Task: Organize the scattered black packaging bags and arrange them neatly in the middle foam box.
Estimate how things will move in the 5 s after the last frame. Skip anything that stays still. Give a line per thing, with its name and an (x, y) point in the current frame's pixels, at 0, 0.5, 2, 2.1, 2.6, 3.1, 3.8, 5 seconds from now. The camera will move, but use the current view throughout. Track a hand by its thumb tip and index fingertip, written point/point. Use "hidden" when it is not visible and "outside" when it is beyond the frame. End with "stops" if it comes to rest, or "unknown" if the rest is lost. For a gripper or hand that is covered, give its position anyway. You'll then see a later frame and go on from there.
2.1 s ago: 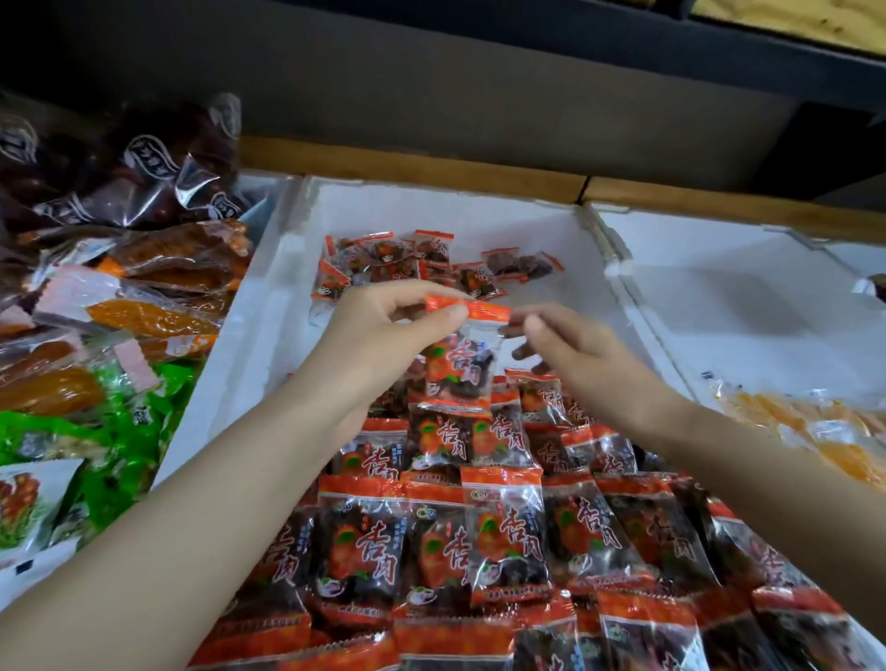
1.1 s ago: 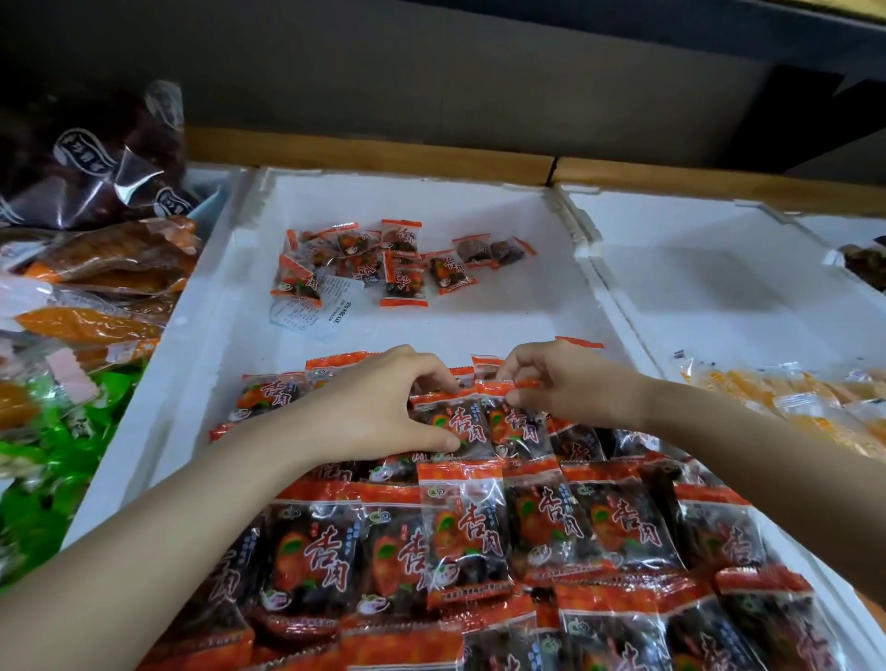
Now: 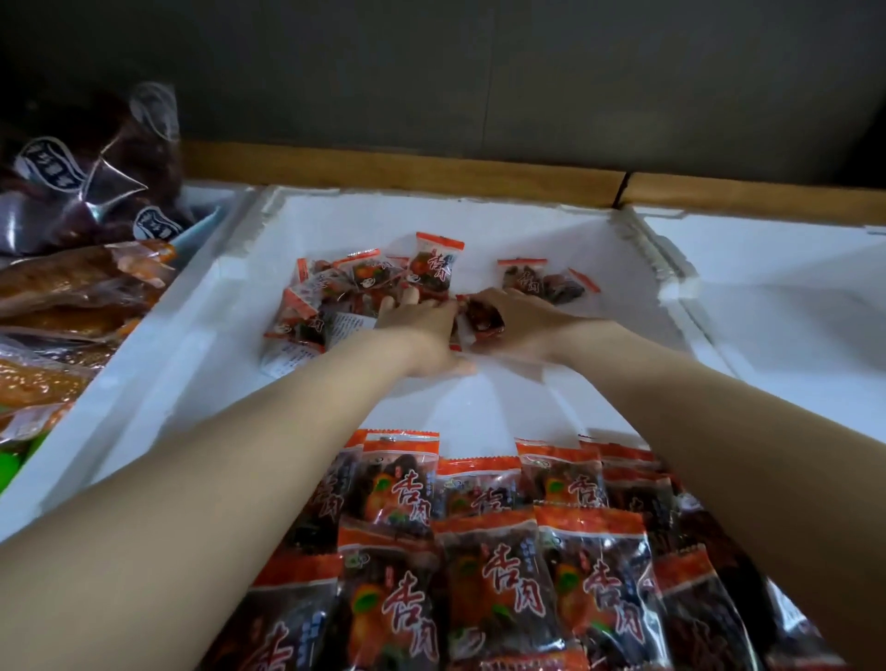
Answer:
red-edged black snack packet: (480, 315) (517, 317) (194, 257) (202, 260) (250, 301) (232, 312) outside outside
red-edged black snack packet: hidden hidden hidden hidden (348, 243) (334, 321) (297, 372) (178, 506)
left hand: (472, 359)/(454, 318) (433, 311)/(437, 322) (246, 256)/(211, 227) (247, 259)/(215, 229) (287, 292)/(276, 273) (339, 323)/(350, 286) outside outside
right hand: (460, 334)/(468, 305) (511, 323)/(513, 294) (298, 335)/(296, 318) (308, 333)/(310, 321) (382, 236)/(377, 243) (341, 345)/(370, 245) (265, 380)/(314, 382) (154, 520)/(136, 474)

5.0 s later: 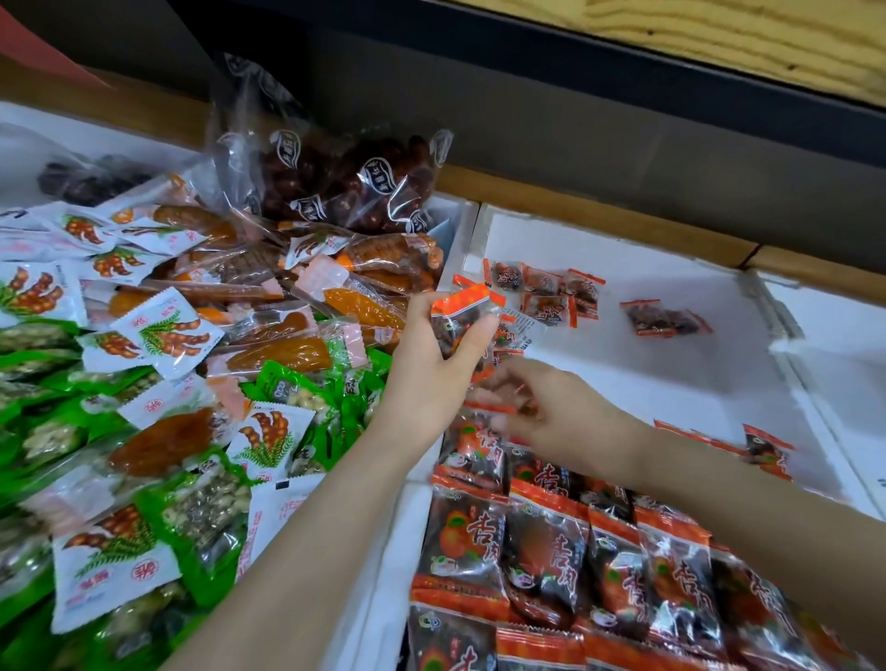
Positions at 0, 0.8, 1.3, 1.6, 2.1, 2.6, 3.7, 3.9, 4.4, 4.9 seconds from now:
red-edged black snack packet: (464, 320) (681, 402) (811, 470) (836, 493) (763, 511) (760, 530) stops
red-edged black snack packet: hidden (610, 378) (726, 449) (749, 438) (693, 389) (712, 419) (857, 481) outside outside (821, 522)
left hand: (495, 313)/(475, 297) (641, 398)/(624, 362) (793, 478)/(751, 429) (789, 460)/(787, 415) (706, 397)/(737, 363) (725, 430)/(732, 389) (874, 567)/(840, 513) outside/(885, 489) outside (853, 569)/(818, 492)
right hand: (496, 398)/(488, 374) (680, 406)/(714, 389) (852, 463)/(862, 476) (870, 480)/(864, 476) (774, 472)/(779, 496) (816, 436)/(793, 408) (879, 464)/(865, 459) outside outside (832, 499)/(813, 493)

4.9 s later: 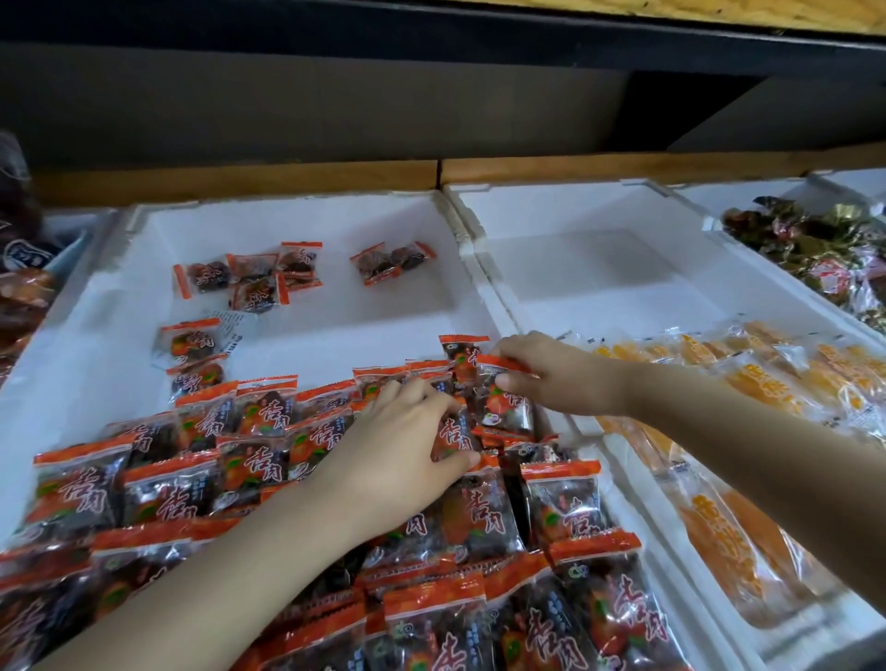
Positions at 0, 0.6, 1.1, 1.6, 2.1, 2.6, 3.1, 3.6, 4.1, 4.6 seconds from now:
red-edged black snack packet: (503, 398) (517, 425) stops
red-edged black snack packet: (372, 263) (372, 263) (372, 263) (372, 263) (343, 301) (360, 304) (354, 305) (382, 305) (423, 323) (433, 371)
red-edged black snack packet: (256, 292) (256, 292) (256, 292) (256, 292) (282, 291) (278, 301) (306, 314) (333, 320) (312, 299) (331, 328)
left hand: (486, 440)/(470, 378) (486, 436)/(473, 374) (367, 321)/(362, 286) (318, 308)/(302, 267) (306, 306)/(270, 267) (297, 320)/(254, 275) (312, 331)/(300, 315) (342, 338)/(309, 317) (327, 325)/(327, 313) (341, 340)/(344, 338)
right hand: (491, 377)/(486, 377) (489, 391)/(467, 376) (409, 291)/(399, 248) (372, 296)/(371, 252) (322, 298)/(352, 276) (341, 310)/(362, 279) (331, 306)/(356, 283) (367, 301)/(383, 277) (415, 316)/(413, 314) (428, 342)/(422, 355)

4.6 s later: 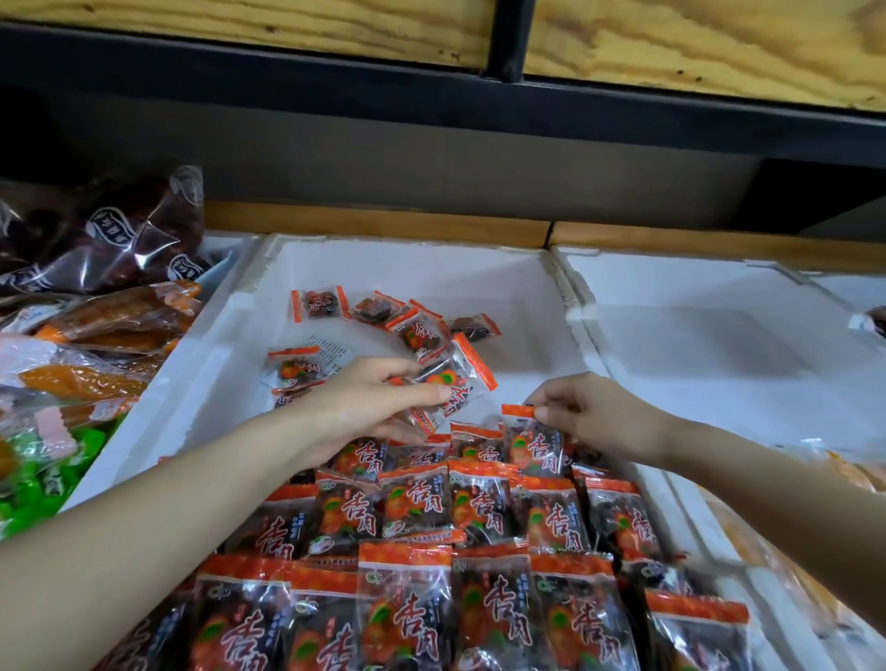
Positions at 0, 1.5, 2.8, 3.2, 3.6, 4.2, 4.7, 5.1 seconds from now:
red-edged black snack packet: (533, 441) (549, 452) stops
red-edged black snack packet: (450, 383) (484, 433) stops
red-edged black snack packet: (473, 328) (473, 328) (482, 334) (449, 325) (432, 333) (442, 357) (414, 427) (426, 432)
red-edged black snack packet: (419, 331) (419, 331) (410, 336) (350, 353) (361, 354) (359, 391) (374, 425) (385, 425)
left hand: (452, 395)/(451, 391) (474, 452)/(465, 458) (422, 329)/(410, 323) (378, 328)/(388, 329) (410, 345)/(410, 332) (398, 411)/(397, 400) (392, 461)/(410, 428) (402, 458)/(420, 426)
right hand: (533, 409)/(525, 422) (472, 404)/(462, 428) (479, 328)/(485, 327) (446, 332)/(452, 317) (463, 362)/(441, 330) (473, 333)/(471, 349) (413, 399)/(411, 404) (420, 404)/(416, 413)

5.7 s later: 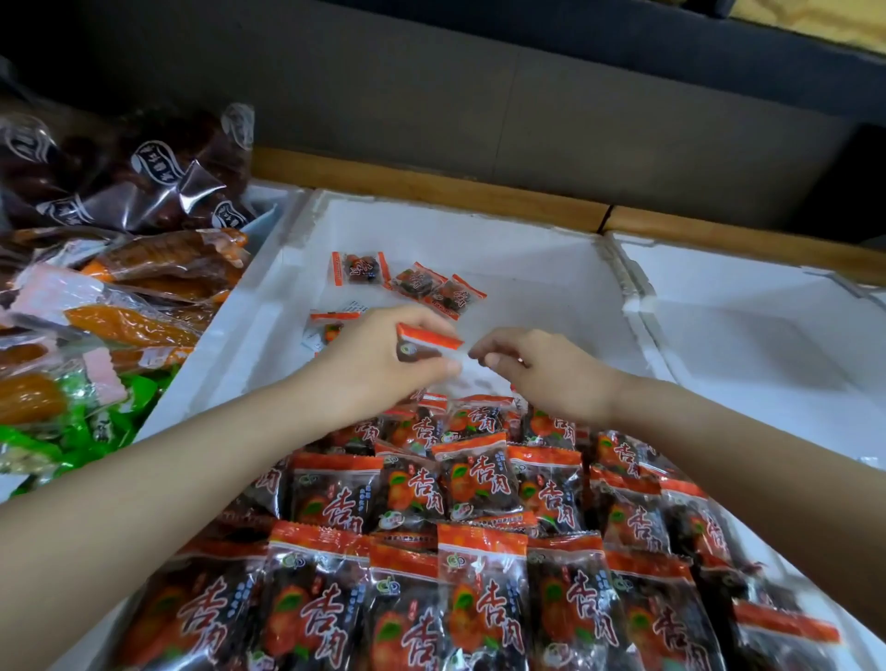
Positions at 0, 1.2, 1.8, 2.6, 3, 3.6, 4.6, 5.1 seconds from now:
red-edged black snack packet: (425, 347) (385, 398) (383, 411) stops
red-edged black snack packet: (342, 366) (342, 366) (342, 366) (377, 356) (450, 316) (594, 410) (559, 398) (555, 402)
red-edged black snack packet: (332, 329) (332, 329) (332, 329) (360, 331) (371, 294) (376, 393) (477, 390) (484, 321)
left hand: (462, 352)/(457, 340) (323, 403)/(327, 407) (333, 366)/(340, 350) (343, 337)/(355, 295) (385, 307)/(374, 270) (404, 361)/(384, 351) (514, 339)/(483, 319) (454, 299)/(446, 288)
right hand: (478, 346)/(460, 348) (362, 366)/(371, 369) (367, 340)/(365, 331) (385, 358)/(391, 351) (444, 309)/(448, 310) (582, 387)/(585, 397) (505, 370)/(504, 366) (511, 369)/(505, 364)

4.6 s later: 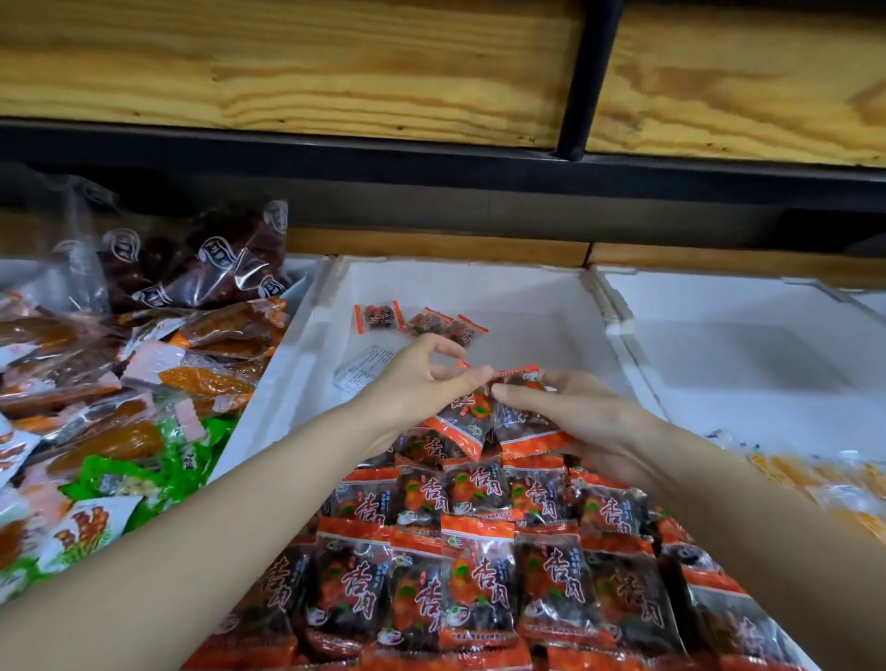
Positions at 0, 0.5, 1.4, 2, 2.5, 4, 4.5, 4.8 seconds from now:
red-edged black snack packet: (527, 412) (525, 416) (558, 425) (655, 442) (636, 422) (630, 450) hidden hidden
red-edged black snack packet: (464, 411) (465, 358) (436, 437) hidden hidden hidden hidden hidden
left hand: (492, 370)/(471, 356) (446, 342)/(440, 334) (485, 389)/(489, 384) (665, 400)/(650, 364) (625, 483)/(620, 443) (579, 408)/(572, 396) (423, 341)/(421, 319) (414, 338)/(395, 312)
right hand: (483, 394)/(489, 392) (491, 393)/(489, 390) (562, 383)/(548, 398) (632, 441)/(643, 412) (656, 402)/(643, 384) (620, 401)/(592, 378) (479, 338)/(473, 308) (446, 355)/(448, 318)

